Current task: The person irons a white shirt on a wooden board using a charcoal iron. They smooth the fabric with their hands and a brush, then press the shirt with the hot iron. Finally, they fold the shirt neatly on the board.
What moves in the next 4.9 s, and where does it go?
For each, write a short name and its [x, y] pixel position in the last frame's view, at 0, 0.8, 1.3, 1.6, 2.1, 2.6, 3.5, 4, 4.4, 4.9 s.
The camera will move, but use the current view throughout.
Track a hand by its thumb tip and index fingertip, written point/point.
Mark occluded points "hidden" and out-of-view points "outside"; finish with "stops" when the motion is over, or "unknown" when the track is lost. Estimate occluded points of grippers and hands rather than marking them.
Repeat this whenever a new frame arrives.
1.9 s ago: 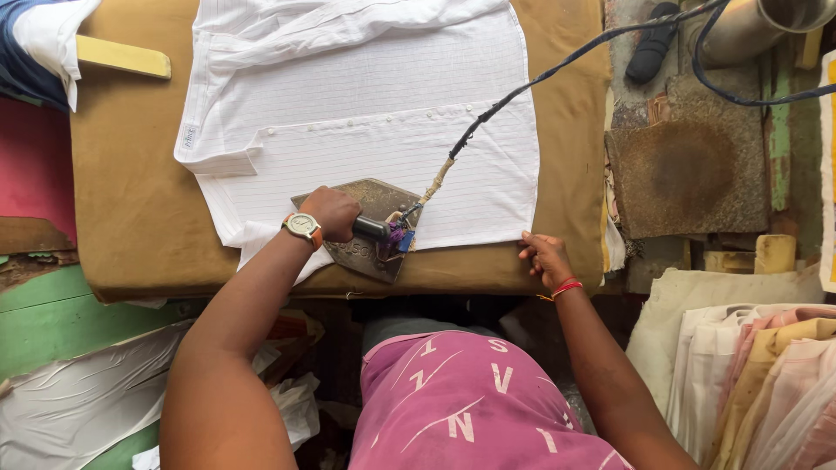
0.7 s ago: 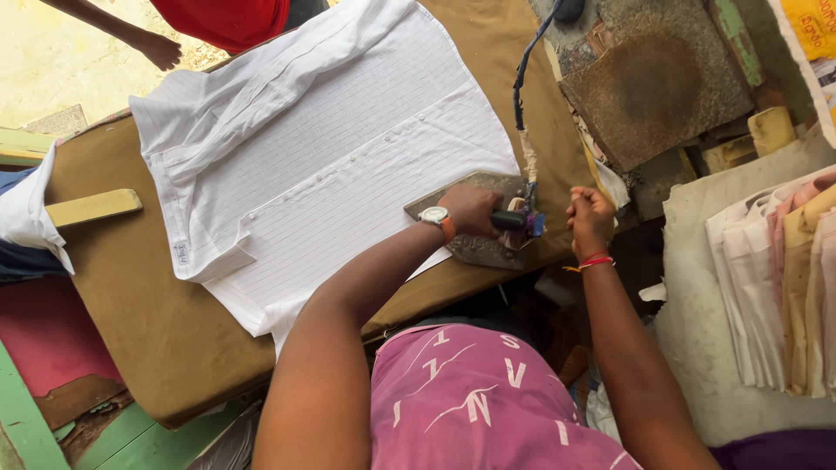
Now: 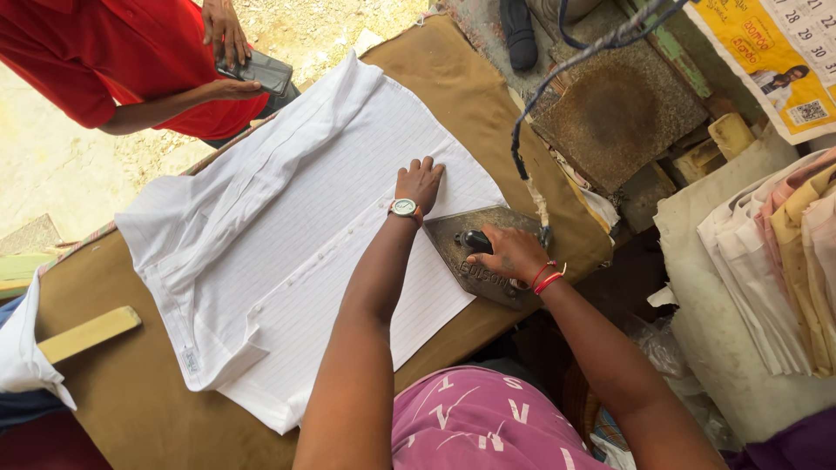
heavy metal iron with black handle: [486, 255] [461, 189] [448, 194] [447, 190] [467, 232] [476, 282] [404, 268] [361, 292] [330, 328] [297, 354]
white pinstriped shirt: [313, 242] [313, 242] [313, 242] [313, 242] [313, 242] [336, 264] [353, 269] [339, 266] [336, 260] [347, 261]
left hand: [429, 183]/[440, 170] [365, 268]/[365, 242] [362, 301]/[340, 279] [398, 326]/[373, 307] [361, 340]/[334, 320] [250, 368]/[234, 376] [254, 342]/[249, 349] [256, 341]/[254, 348] [257, 337]/[251, 346] [254, 347]/[245, 338]
right hand: [469, 258]/[488, 239] [451, 168]/[461, 133] [434, 167]/[446, 136] [441, 173]/[438, 132] [477, 216]/[471, 181] [472, 283]/[476, 271] [401, 266]/[404, 254] [356, 293]/[359, 278] [323, 327]/[320, 301] [281, 355]/[267, 321]

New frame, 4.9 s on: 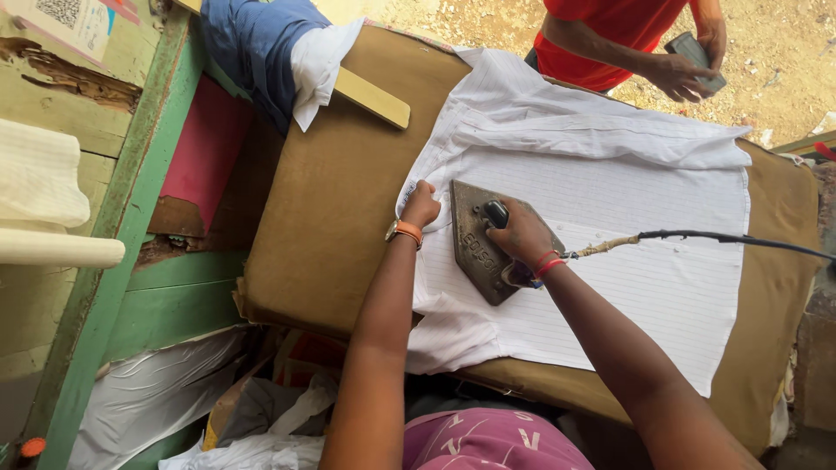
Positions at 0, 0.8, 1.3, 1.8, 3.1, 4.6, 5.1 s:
heavy metal iron with black handle: [496, 242] [491, 219] [491, 213] [499, 221] [780, 339] outside outside
white pinstriped shirt: [575, 222] [567, 209] [567, 209] [567, 209] [588, 216] [563, 260] [564, 279]
left hand: [431, 200]/[430, 188] [424, 271]/[423, 237] [423, 270]/[422, 235] [419, 266]/[413, 226] [392, 234]/[387, 213] [368, 290]/[358, 296] [377, 311]/[379, 290]
right hand: [490, 231]/[501, 199] [480, 201]/[515, 171] [487, 189]/[514, 168] [499, 197]/[497, 170] [834, 329]/outside [711, 360]/[710, 371] [704, 350]/[702, 344]

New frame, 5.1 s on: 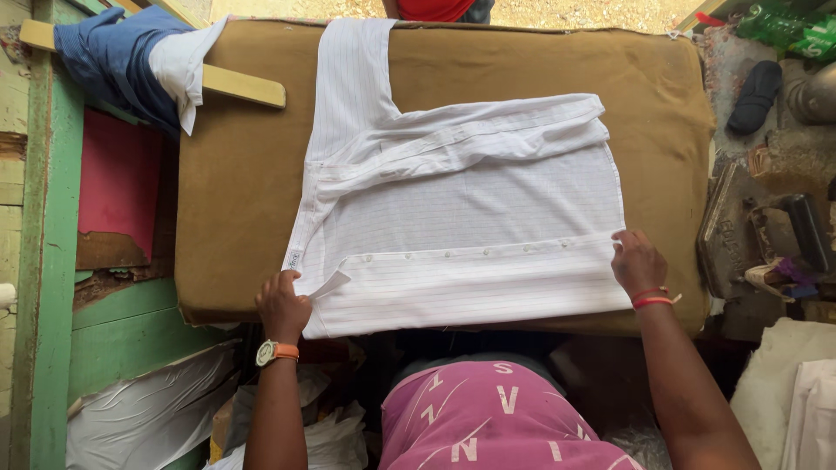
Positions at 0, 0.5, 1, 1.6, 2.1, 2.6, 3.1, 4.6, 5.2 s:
white pinstriped shirt: [451, 215] [459, 202] [437, 202] [453, 199] [459, 207] [448, 196] [444, 195] [466, 188] [470, 201]
left hand: [295, 296]/[292, 276] [308, 294]/[315, 298] [286, 207]/[292, 217] [312, 231]/[300, 225] [328, 254]/[327, 244] [314, 241]/[312, 237] [394, 90]/[397, 92] [310, 200]/[303, 207] [321, 170]/[310, 147]
right hand: [618, 247]/[616, 242] [634, 268]/[634, 264] [564, 119]/[562, 115] [606, 199]/[613, 191] [632, 213]/[647, 189] [606, 204]/[624, 184] [575, 97]/[575, 89] [393, 136]/[402, 101] [390, 142]/[399, 105]

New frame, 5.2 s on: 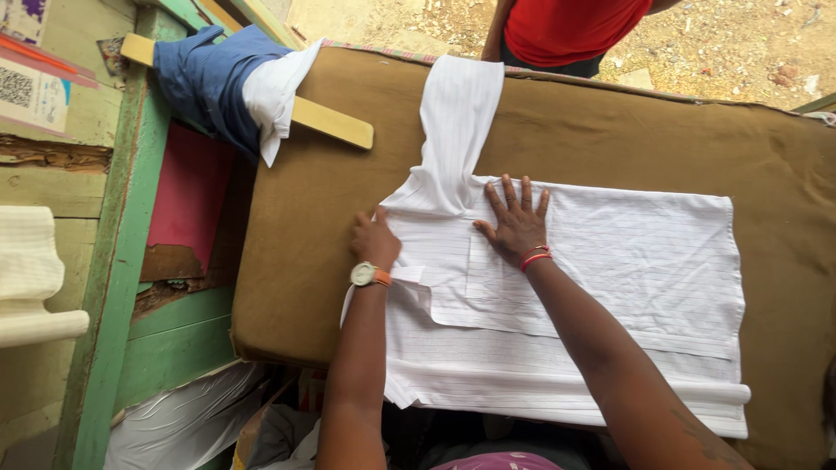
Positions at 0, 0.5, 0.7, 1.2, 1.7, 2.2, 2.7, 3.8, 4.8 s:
white pinstriped shirt: [549, 300] [537, 288] stops
dark oblong cloth brush pad: outside outside outside outside outside outside outside [468, 302] [525, 210]
left hand: [391, 233]/[384, 207] [512, 210]/[505, 184] [512, 217]/[503, 186] [528, 305]/[519, 262] [465, 311]/[429, 282] [446, 309]/[373, 297] [457, 308]/[387, 297] [437, 315]/[413, 294] [568, 356]/[557, 303]
right hand: [474, 222]/[489, 184] [534, 236]/[541, 201] [661, 217]/[678, 188] [573, 277]/[589, 246] [643, 298]/[667, 267] [723, 276]/[761, 249] outside [496, 305]/[468, 299] [542, 227]/[520, 221]

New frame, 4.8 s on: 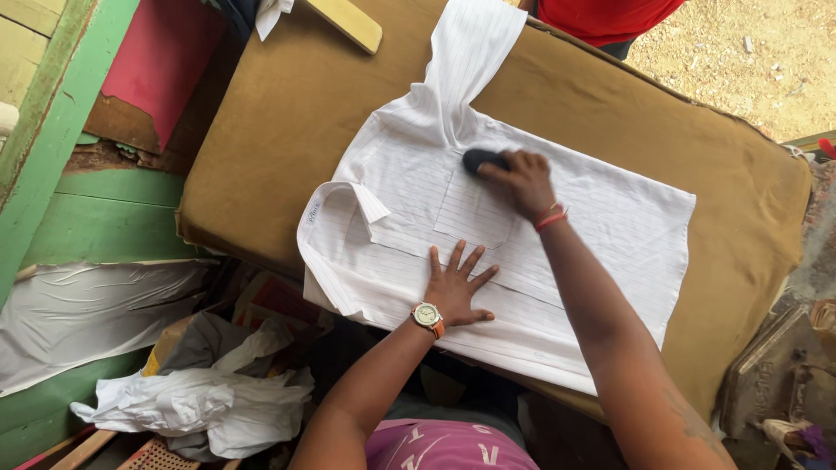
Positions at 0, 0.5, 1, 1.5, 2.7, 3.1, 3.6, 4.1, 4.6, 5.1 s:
heavy metal iron with black handle: [788, 385] [788, 385] [788, 385] [788, 385] [788, 385] [788, 385] [754, 361] [531, 235] [494, 169] [498, 152]
white pinstriped shirt: [496, 235] [496, 235] [496, 235] [496, 235] [496, 235] [496, 235] [496, 235] [471, 241] [470, 231] [476, 233]
dark oblong cloth brush pad: [486, 163] [523, 155] [695, 200] [518, 211] outside [818, 230] stops
left hand: [494, 318]/[496, 266] [498, 181]/[503, 155] [511, 167]/[513, 135] [490, 232]/[494, 198] [518, 166]/[520, 132] [513, 171]/[515, 137] [511, 172]/[512, 138] [361, 164]/[360, 163] [385, 144]/[389, 135] [366, 117]/[357, 122]
right hand: [500, 185]/[479, 174] [524, 180]/[523, 153] [683, 221]/[691, 194] [522, 232]/[528, 207] outside [816, 313]/outside [742, 356]/[757, 359] [520, 235]/[550, 225] [488, 196]/[517, 167] [486, 164]/[519, 141]

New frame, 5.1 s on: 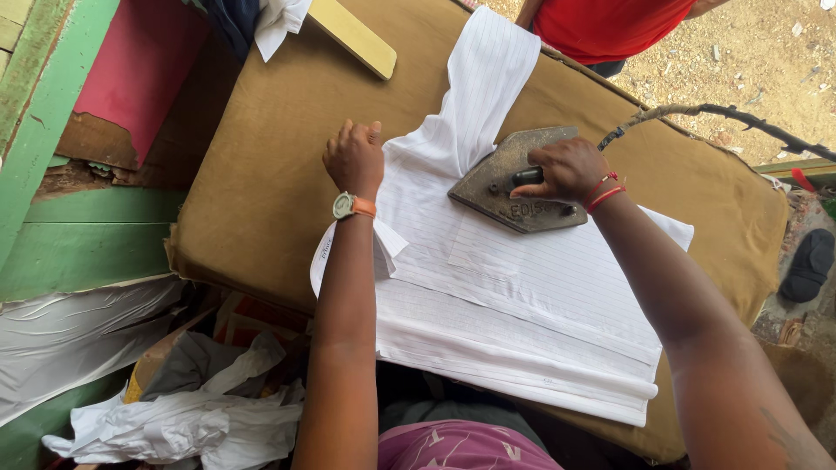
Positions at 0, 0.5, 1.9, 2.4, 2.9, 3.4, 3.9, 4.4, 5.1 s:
heavy metal iron with black handle: [525, 181] [538, 192] [405, 201] [377, 198] [391, 208] [486, 281] [448, 265] [431, 259] [449, 268]
white pinstriped shirt: [496, 261] [508, 261] [516, 256] [502, 255] [493, 255] [501, 247] [502, 252] [508, 240] [518, 278]
left hand: [387, 134]/[374, 137] [507, 335]/[497, 296] [369, 242]/[350, 211] [374, 248]/[342, 206] [367, 248]/[366, 239] [361, 251]/[371, 241] [363, 246]/[367, 244] [350, 199]/[344, 199] [457, 222]/[423, 239]
right hand: [514, 194]/[548, 172] [508, 187]/[545, 166] [395, 180]/[418, 162] [378, 191]/[388, 163] [382, 192]/[374, 157] [485, 273]/[491, 254] [454, 263]/[456, 244] [437, 261]/[443, 247] [614, 307]/[638, 282]

